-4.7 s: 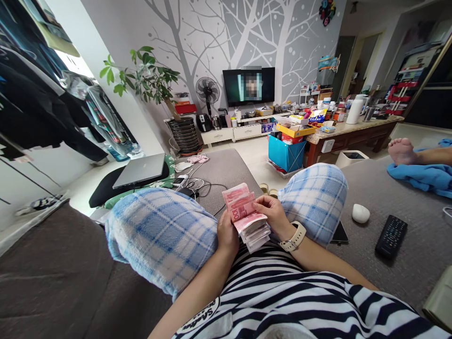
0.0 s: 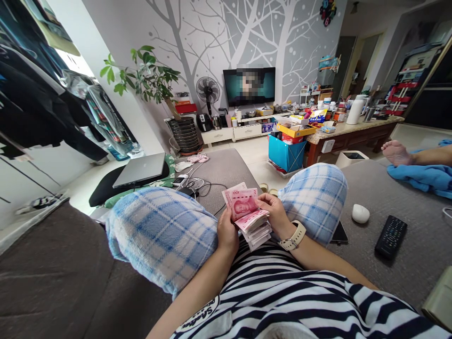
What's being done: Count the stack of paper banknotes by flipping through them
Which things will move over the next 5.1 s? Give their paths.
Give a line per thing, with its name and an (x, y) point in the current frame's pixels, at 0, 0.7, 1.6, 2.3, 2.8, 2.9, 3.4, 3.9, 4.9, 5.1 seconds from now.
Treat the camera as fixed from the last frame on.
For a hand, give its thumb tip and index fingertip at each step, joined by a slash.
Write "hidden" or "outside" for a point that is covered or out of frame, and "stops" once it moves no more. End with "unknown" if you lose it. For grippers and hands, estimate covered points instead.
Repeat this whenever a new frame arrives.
stack of paper banknotes: (248, 217) (248, 216) (248, 217) (248, 216) (248, 216) (248, 216) (248, 217) (248, 217) (240, 177) (240, 152)
left hand: (233, 208)/(238, 207) (233, 208)/(239, 208) (234, 206)/(241, 206) (238, 207)/(240, 204) (232, 207)/(239, 205) (232, 207)/(238, 205) (233, 207)/(239, 205) (233, 208)/(239, 206) (231, 175)/(231, 172) (232, 148)/(231, 145)
right hand: (255, 201)/(257, 205) (255, 202)/(257, 205) (258, 197)/(258, 206) (255, 202)/(258, 206) (256, 202)/(258, 206) (256, 202)/(258, 206) (256, 202)/(258, 207) (255, 202)/(259, 207) (248, 168)/(254, 176) (241, 140)/(253, 143)

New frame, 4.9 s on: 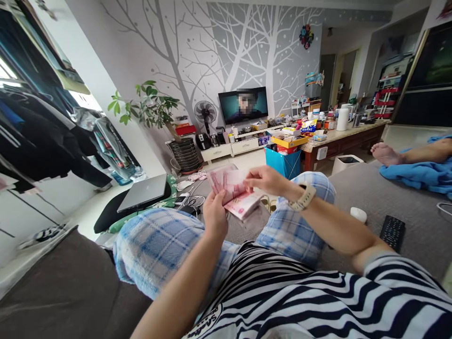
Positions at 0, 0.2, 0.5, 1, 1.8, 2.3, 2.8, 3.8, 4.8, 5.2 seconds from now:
stack of paper banknotes: (235, 191) (235, 168) (241, 178) (242, 185) (244, 186) stops
left hand: (227, 190)/(228, 187) (227, 166)/(226, 163) (234, 175)/(231, 177) (234, 183)/(234, 183) (236, 183)/(237, 183) (239, 184)/(239, 183) (234, 183)/(235, 188) (232, 185)/(234, 187) (239, 183)/(238, 183) (239, 183)/(238, 184)
right hand: (241, 182)/(248, 189) (235, 158)/(246, 159) (239, 158)/(247, 158) (242, 169)/(248, 171) (244, 162)/(251, 170) (248, 166)/(252, 171) (250, 168)/(251, 172) (247, 168)/(250, 170) (247, 166)/(249, 166) (247, 170)/(249, 171)

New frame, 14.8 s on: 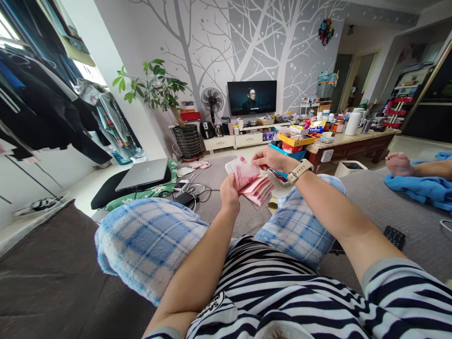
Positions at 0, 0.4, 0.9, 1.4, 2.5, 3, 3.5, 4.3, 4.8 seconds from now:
right hand: (250, 165)/(253, 166) (251, 163)/(254, 163) (249, 164)/(255, 167) (251, 166)/(255, 166) (250, 165)/(256, 166) (249, 164)/(255, 166) (259, 175)/(244, 166) (240, 169)/(243, 168) (234, 181)/(236, 180)

